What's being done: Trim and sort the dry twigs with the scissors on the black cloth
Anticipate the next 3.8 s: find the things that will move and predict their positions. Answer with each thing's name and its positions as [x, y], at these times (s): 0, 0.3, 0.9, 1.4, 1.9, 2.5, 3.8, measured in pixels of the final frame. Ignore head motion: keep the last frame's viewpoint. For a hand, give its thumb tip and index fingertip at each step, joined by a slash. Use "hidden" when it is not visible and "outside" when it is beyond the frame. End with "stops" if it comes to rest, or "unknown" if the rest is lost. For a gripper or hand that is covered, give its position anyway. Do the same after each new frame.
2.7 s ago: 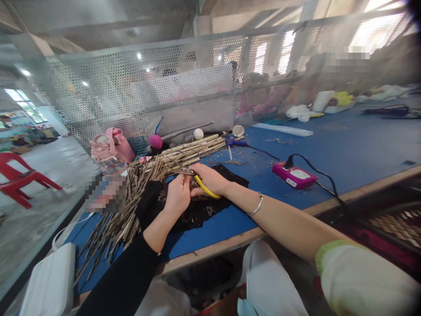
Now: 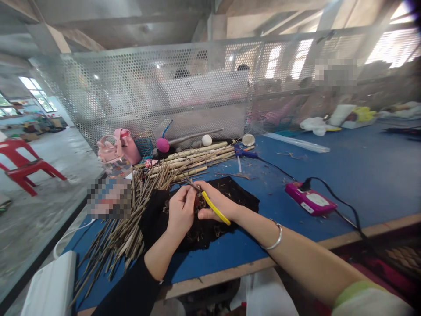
yellow-handled scissors: [206, 197] [206, 197] [206, 198] [206, 199] [207, 197] [224, 175] [216, 191]
small dry twig: [195, 193] [196, 193] [197, 194] [195, 195] [195, 194] hidden [186, 184]
left hand: [195, 189]/[200, 192] [195, 190]/[200, 193] [194, 190]/[200, 190] [192, 190]/[197, 191] [191, 189]/[197, 188] [196, 212]/[194, 207] [185, 187]/[186, 185]
right hand: [199, 220]/[192, 185] [201, 221]/[191, 185] [197, 214]/[195, 192] [195, 221]/[193, 188] [195, 210]/[196, 193] [213, 180]/[215, 174] [208, 201]/[214, 197]

